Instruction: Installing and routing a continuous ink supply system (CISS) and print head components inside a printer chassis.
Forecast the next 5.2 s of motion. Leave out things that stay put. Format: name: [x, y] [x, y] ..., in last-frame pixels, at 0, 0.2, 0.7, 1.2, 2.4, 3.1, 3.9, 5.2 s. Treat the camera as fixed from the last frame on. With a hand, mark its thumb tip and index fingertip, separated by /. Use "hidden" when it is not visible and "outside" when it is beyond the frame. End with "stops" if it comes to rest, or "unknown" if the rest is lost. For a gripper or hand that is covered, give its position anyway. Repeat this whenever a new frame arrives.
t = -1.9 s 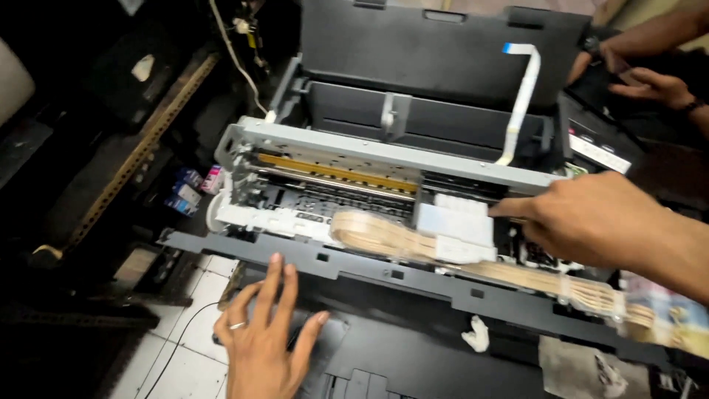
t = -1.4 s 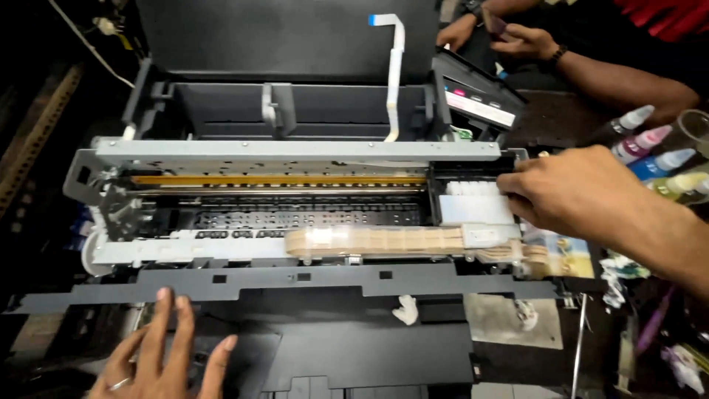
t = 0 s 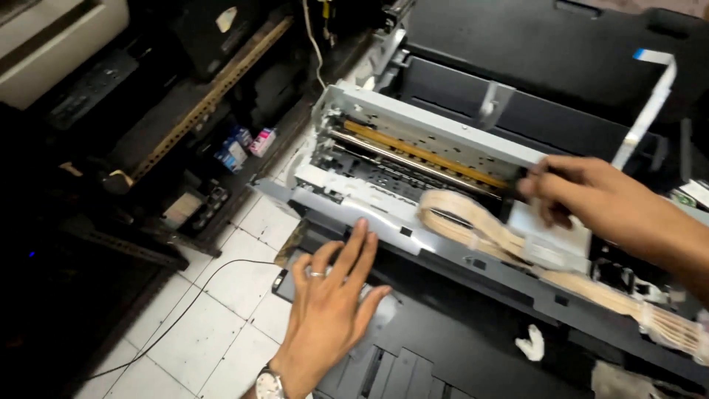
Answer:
print head carriage with white ink dampers: [551, 231] [462, 200] [336, 148] [336, 145] [532, 225] [684, 283] [684, 278] [429, 187]
left hand: [389, 291]/[372, 234] [388, 290]/[371, 235] [388, 291]/[370, 235] [384, 290]/[368, 236] [319, 284]/[369, 244] [329, 260]/[370, 243] [358, 260]/[374, 237] [448, 187]/[476, 175]
right hand: [524, 183]/[527, 210] [432, 142]/[431, 166] [297, 95]/[304, 119] [343, 132]/[344, 131] [590, 222]/[580, 219] outside outside [514, 239]/[487, 242]

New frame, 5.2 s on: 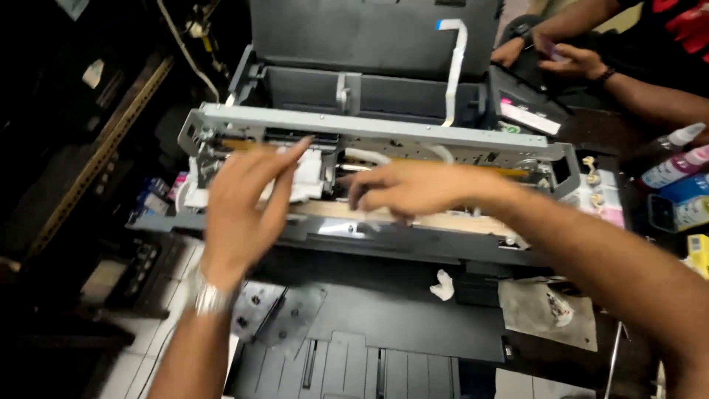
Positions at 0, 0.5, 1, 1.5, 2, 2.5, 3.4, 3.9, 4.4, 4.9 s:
print head carriage with white ink dampers: [299, 174] [273, 163] [273, 157] stops
looped white flat ribbon cable: [382, 157] [382, 157] [400, 175] [397, 177] [397, 170] [411, 176] [416, 158] [421, 157] [422, 166] [424, 164]
crumpled white tissue: [442, 286] [442, 286] [442, 286] [442, 286] [442, 286] [442, 286] [442, 286] [442, 286] [442, 286] [449, 302]
left hand: [294, 167]/[310, 150] [365, 146]/[384, 135] [400, 141]/[400, 141] [398, 141]/[407, 141] [370, 161]/[371, 149] [371, 154]/[372, 156] [362, 139]/[376, 141] [369, 152]/[378, 148] [381, 157]/[380, 150] [382, 154]/[379, 152]
right hand: [366, 195]/[354, 206] [465, 177]/[447, 157] [436, 179]/[402, 152] [421, 188]/[403, 146] [431, 181]/[429, 172] [425, 188]/[427, 161] [445, 167]/[447, 151] [447, 167]/[447, 152] [474, 287]/[463, 275] [452, 306]/[456, 299]

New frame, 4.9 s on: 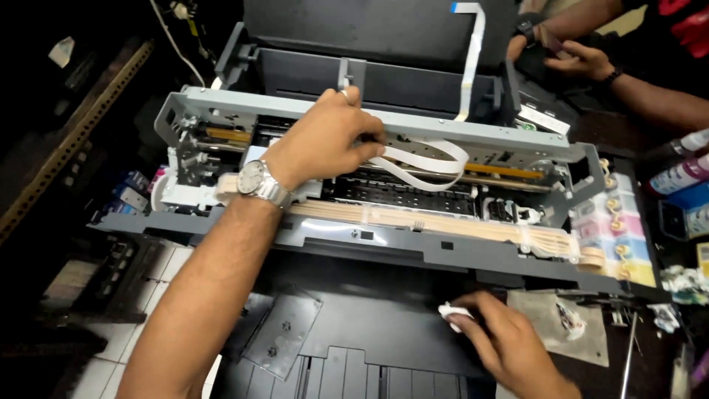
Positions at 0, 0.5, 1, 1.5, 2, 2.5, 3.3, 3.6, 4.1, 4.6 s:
looped white flat ribbon cable: [423, 163] [423, 162] [409, 181] [417, 182] [415, 179] [411, 157] [417, 167] [412, 176] [415, 176] [420, 156]
crumpled white tissue: [453, 315] [491, 199] [390, 150] [400, 147] [399, 151] [458, 151] [423, 132] [391, 143] [398, 146] [466, 150]
left hand: [385, 150]/[381, 148] [386, 150]/[378, 150] [383, 149]/[381, 142] [382, 152]/[381, 146] [383, 152]/[380, 146] [384, 153]/[376, 152] [382, 151]/[384, 148] [377, 145]/[380, 142] [378, 151]/[380, 133] [382, 148]/[386, 141]
right hand: [456, 320]/[460, 312] [487, 223]/[505, 210] [389, 150]/[396, 140] [391, 163]/[394, 132] [384, 163]/[413, 147] [451, 163]/[455, 143] [414, 138]/[412, 126] [385, 155]/[388, 143] [397, 158]/[402, 138] [454, 168]/[451, 148]

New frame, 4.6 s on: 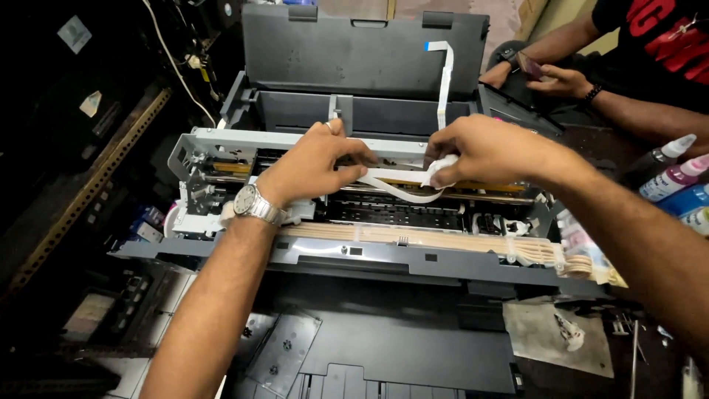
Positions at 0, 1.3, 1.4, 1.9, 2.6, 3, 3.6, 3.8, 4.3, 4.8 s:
looped white flat ribbon cable: [401, 177] [410, 181] [415, 178] [390, 187] [391, 198] [391, 198] [392, 200] [391, 198] [390, 202] [406, 199]
crumpled white tissue: [441, 170] [455, 154] [467, 158] [438, 194] [403, 169] [393, 173] [365, 173] [367, 165] [362, 174] [357, 185]
left hand: [368, 172]/[371, 166] [393, 181]/[404, 156] [398, 179]/[410, 157] [374, 162]/[386, 155] [363, 188]/[369, 184] [366, 186]/[363, 178] [353, 180]/[352, 175] stops
right hand: [430, 186]/[429, 168] [440, 170]/[438, 147] [451, 178]/[451, 165] [423, 211]/[425, 199] [396, 173]/[400, 163] [385, 175]/[390, 169] [354, 178]/[369, 167] [356, 173]/[370, 160] [339, 179]/[363, 176] [337, 189]/[362, 182]

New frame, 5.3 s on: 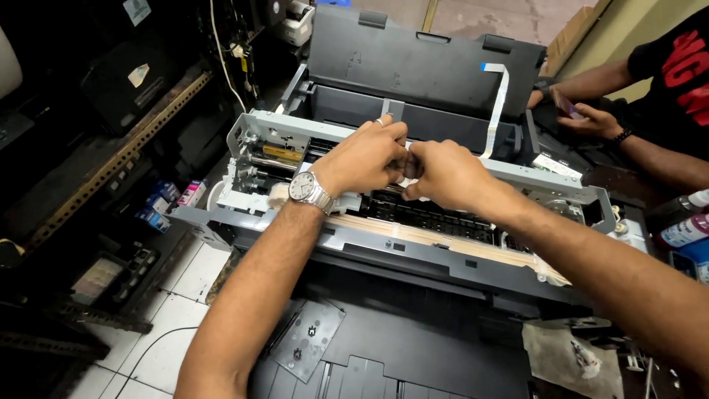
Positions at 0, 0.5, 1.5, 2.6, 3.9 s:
looped white flat ribbon cable: [397, 188] [421, 188] [437, 188] hidden [455, 198]
crumpled white tissue: hidden hidden [488, 201] [400, 173] [526, 190]
left hand: [401, 181]/[395, 172] [402, 181]/[398, 171] [398, 180]/[403, 173] [388, 171]/[387, 169] [423, 195]/[419, 179]
right hand: [405, 194]/[413, 173] [437, 207]/[440, 183] [477, 217]/[483, 188] [395, 189]/[405, 161] [523, 209]/[527, 184]

